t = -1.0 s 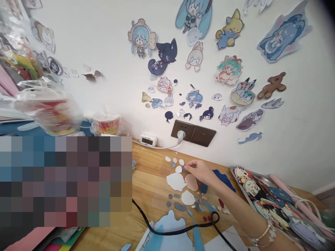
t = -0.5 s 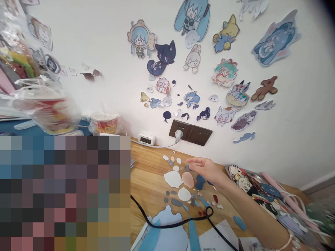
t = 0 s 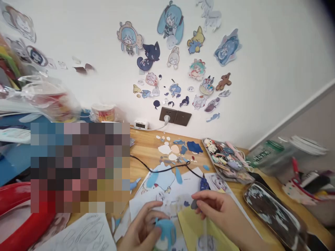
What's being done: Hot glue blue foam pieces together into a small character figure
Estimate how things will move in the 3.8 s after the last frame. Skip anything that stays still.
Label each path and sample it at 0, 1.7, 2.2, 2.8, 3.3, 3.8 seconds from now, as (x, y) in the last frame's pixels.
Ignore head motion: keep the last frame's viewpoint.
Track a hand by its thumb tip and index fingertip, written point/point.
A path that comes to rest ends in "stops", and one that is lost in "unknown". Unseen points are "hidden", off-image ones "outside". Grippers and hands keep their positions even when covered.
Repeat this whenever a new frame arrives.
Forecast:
light blue foam figure: (165, 234) (162, 224) hidden hidden hidden (163, 246)
gray-haired character cutout with purple body: (234, 165) (234, 165) (221, 183) (191, 222) (172, 222) (173, 244)
left hand: (162, 222)/(163, 204) (162, 230)/(161, 199) unknown
right hand: (195, 201)/(191, 199) (248, 163)/(250, 162) unknown

